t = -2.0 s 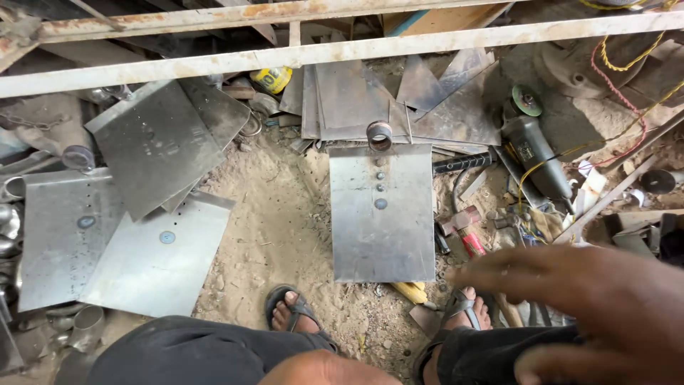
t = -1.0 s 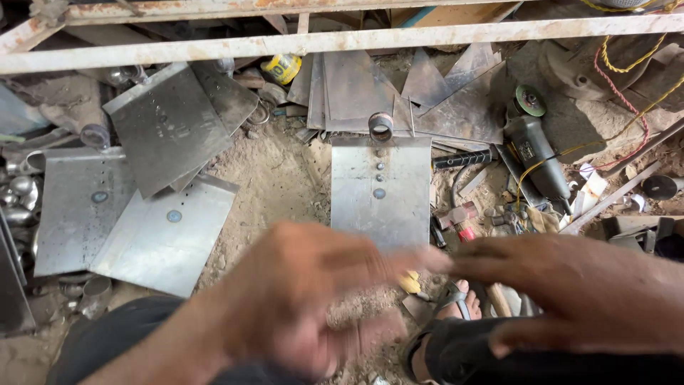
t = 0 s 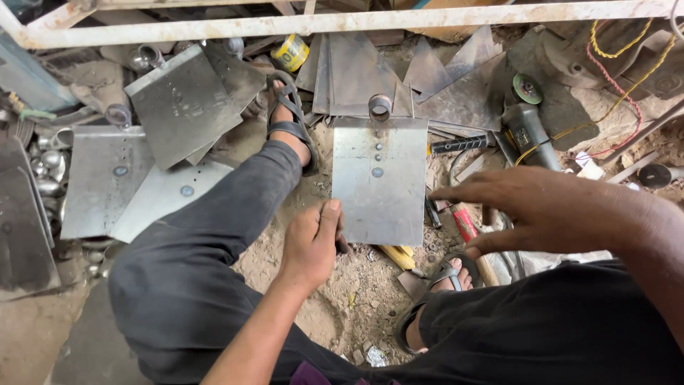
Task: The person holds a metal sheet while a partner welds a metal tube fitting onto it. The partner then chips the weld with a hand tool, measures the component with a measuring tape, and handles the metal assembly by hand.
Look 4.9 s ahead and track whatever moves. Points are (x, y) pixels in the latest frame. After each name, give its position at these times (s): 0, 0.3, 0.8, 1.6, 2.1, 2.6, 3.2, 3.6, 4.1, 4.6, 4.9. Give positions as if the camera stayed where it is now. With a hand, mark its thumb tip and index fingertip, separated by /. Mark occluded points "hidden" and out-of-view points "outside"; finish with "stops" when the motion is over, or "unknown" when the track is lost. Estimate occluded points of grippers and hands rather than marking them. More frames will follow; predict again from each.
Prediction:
steel sheet with tube fitting: (378, 180) (378, 180) (379, 172) (378, 175) (374, 152) (389, 167) (381, 158) (392, 167) (386, 156) (373, 159) (372, 169)
left hand: (340, 203)/(345, 231) (343, 204)/(341, 199) (344, 197)/(327, 193) (351, 188)/(352, 198) (364, 181)/(366, 167) (394, 199)/(386, 186) (386, 200)/(383, 191) (396, 207)/(386, 189) (378, 200)/(372, 184) (333, 191)/(334, 177) (335, 195)/(333, 186)
right hand: (467, 251)/(431, 189) (480, 250)/(451, 201) (433, 203)/(441, 183) (421, 182)/(422, 188) (394, 183)/(380, 186) (391, 197)/(380, 207) (384, 194)/(377, 202) (383, 196)/(369, 203) (380, 191)/(370, 202) (412, 171)/(419, 175) (407, 182)/(423, 179)

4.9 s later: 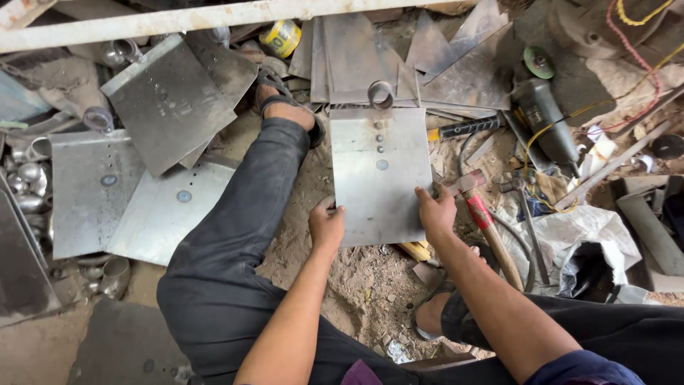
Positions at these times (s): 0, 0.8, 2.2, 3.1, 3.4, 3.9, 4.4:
steel sheet with tube fitting: (381, 175) (383, 176) (352, 163) (334, 165) (333, 167) (330, 169) (326, 173)
left hand: (343, 209)/(341, 199) (349, 201)/(338, 195) (354, 206)/(312, 158) (326, 189)/(290, 160) (317, 193)/(278, 161) (312, 200)/(275, 161) (305, 197)/(271, 160)
right hand: (420, 189)/(435, 183) (423, 180)/(433, 180) (404, 183)/(393, 187) (376, 210)/(375, 223) (398, 203)/(397, 224) (429, 194)/(425, 205) (432, 195)/(428, 204)

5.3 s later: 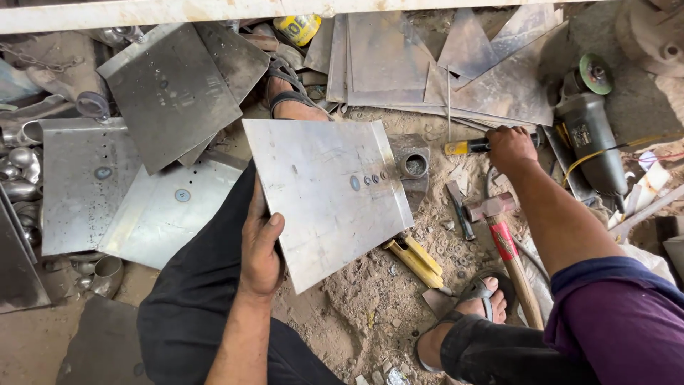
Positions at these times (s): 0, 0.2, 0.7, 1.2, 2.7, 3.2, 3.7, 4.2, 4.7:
yellow and black welding electrode holder: (487, 144) (486, 144) (538, 181) (634, 231) (440, 258) (440, 257) stops
right hand: (490, 152)/(489, 140) (491, 153)/(491, 140) (538, 196)/(536, 180) (624, 261)/(605, 228) (424, 277)/(467, 239) (425, 277)/(463, 238) (426, 276)/(462, 241) (427, 276)/(467, 238) (426, 275)/(466, 235)

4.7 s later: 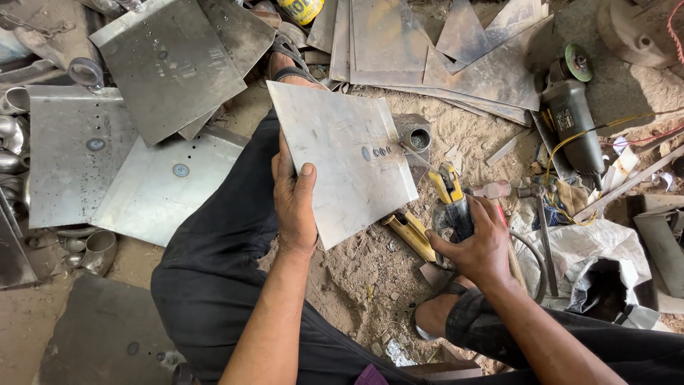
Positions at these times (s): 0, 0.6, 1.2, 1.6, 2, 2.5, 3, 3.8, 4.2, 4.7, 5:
steel sheet with tube fitting: (343, 158) (342, 159) (343, 159) (344, 159) (344, 159) (345, 159) (344, 160) (349, 161) (353, 159) (355, 152) (357, 153)
yellow and black welding electrode holder: (454, 201) (453, 204) (454, 204) (454, 204) (454, 205) (454, 208) (487, 202) (526, 154) (518, 128) (498, 137) (502, 140)
right hand: (431, 234)/(468, 198) (431, 233)/(459, 208) (431, 234)/(468, 199) (432, 235)/(469, 200) (431, 235)/(467, 202) (432, 237)/(460, 212) (450, 226)/(490, 192) (503, 184)/(539, 154) (519, 146)/(522, 126) (502, 143)/(497, 130) (505, 144)/(500, 131)

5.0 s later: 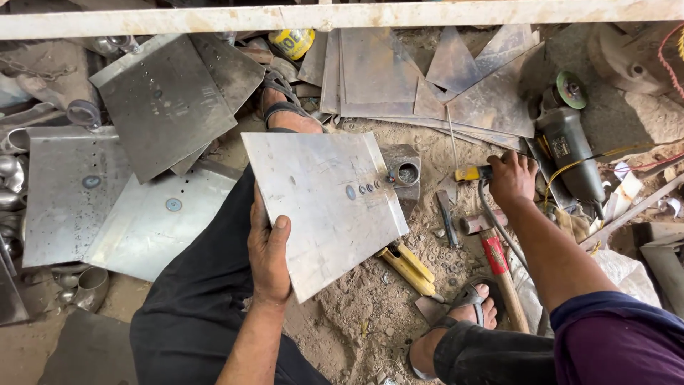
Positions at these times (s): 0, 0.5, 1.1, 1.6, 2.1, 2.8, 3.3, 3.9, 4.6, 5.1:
steel sheet with tube fitting: (325, 204) (322, 206) (321, 211) (323, 211) (323, 209) (313, 214) stops
dark steel chisel: (447, 218) (447, 218) (444, 212) (453, 212) (435, 169) (405, 172) stops
right hand: (492, 175)/(486, 161) (485, 191)/(488, 173) (448, 234)/(454, 222) (453, 222)/(458, 217) (443, 178)/(449, 172) (397, 182)/(409, 173) (393, 178)/(409, 176) (402, 178)/(411, 172) stops

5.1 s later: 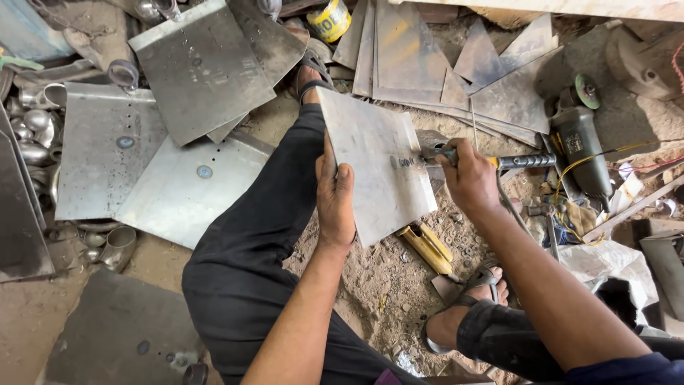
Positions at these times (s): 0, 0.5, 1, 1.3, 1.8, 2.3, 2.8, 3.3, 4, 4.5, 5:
steel sheet with tube fitting: (376, 164) (377, 163) (377, 160) (373, 164) (378, 164) (377, 162) (375, 167) (376, 169) (379, 169) (386, 175) (391, 176)
dark steel chisel: (438, 154) (436, 154) (437, 154) (436, 160) (441, 158) (444, 155) (445, 154) (430, 152) (435, 166) (423, 190) (457, 175)
left hand: (342, 168)/(331, 133) (344, 167)/(331, 132) (343, 166)/(331, 132) (342, 166)/(330, 132) (342, 168)/(329, 132) (340, 166)/(329, 131) (340, 168)/(328, 133) (347, 173)/(332, 136) (348, 173)/(331, 134) (352, 177)/(342, 166) (357, 175)/(351, 168)
right hand: (444, 154)/(454, 149) (442, 151)/(453, 146) (445, 155)/(455, 150) (445, 159)/(454, 154) (449, 150)/(455, 147) (451, 160)/(456, 156) (446, 158)/(454, 156) (433, 150)/(440, 147) (444, 169)/(447, 164) (431, 201)/(424, 199) (458, 182)/(460, 178)

